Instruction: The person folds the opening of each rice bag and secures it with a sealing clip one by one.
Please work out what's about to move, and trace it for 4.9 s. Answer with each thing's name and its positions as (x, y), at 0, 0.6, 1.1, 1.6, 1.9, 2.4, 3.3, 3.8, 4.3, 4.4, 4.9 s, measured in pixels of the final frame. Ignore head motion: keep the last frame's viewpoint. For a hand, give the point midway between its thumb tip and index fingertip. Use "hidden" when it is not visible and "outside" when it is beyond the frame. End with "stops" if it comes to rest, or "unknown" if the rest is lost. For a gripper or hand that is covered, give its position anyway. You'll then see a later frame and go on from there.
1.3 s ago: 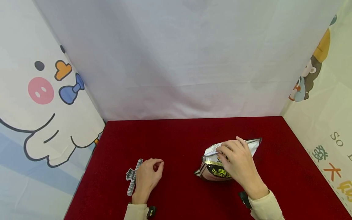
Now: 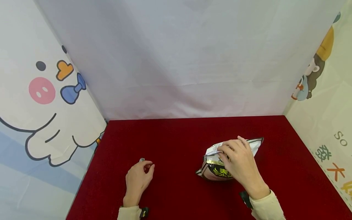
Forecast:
white sealing clip with black pattern: (141, 161) (141, 161) (141, 161) (141, 161) (141, 161) (136, 172) (137, 170) (136, 156) (140, 158) (141, 159) (148, 162)
left hand: (153, 161) (147, 161) (141, 161) (138, 161) (134, 162) (134, 165) (137, 167) (135, 161) (137, 162) (138, 164) (143, 163)
right hand: (215, 149) (215, 150) (215, 150) (216, 150) (216, 150) (216, 148) (220, 145) stops

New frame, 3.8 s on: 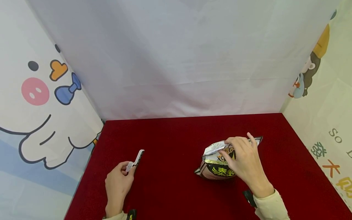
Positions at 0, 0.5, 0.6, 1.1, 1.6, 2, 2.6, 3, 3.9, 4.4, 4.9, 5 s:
white sealing clip with black pattern: (135, 164) (139, 165) (139, 166) (145, 168) (148, 166) (148, 167) (149, 166) (150, 165) (157, 161) (160, 160) (167, 159) (168, 160)
left hand: (133, 161) (135, 163) (136, 164) (141, 163) (143, 162) (144, 162) (144, 161) (146, 161) (150, 159) (154, 159) (162, 159) (163, 159)

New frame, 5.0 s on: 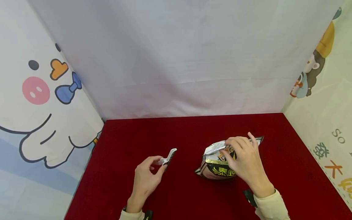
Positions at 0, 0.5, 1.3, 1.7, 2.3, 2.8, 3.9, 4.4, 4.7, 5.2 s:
white sealing clip with black pattern: (168, 159) (171, 158) (177, 157) (180, 156) (184, 155) (188, 155) (192, 155) (196, 155) stops
left hand: (164, 159) (166, 159) (172, 157) (174, 156) (178, 155) (182, 155) (185, 156) (190, 155) stops

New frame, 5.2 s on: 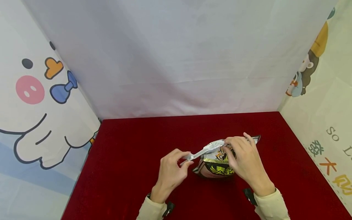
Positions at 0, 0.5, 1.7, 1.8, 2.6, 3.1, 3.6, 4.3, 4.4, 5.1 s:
white sealing clip with black pattern: (196, 155) (197, 155) (200, 154) (201, 154) (205, 151) (206, 152) (207, 151) (206, 151) stops
left hand: (189, 155) (190, 155) (194, 152) (194, 151) (198, 149) (198, 150) (199, 149) stops
right hand: (220, 143) (221, 144) (220, 145) (220, 145) (221, 144) (221, 144) (221, 143) (222, 142) (224, 142) (242, 139)

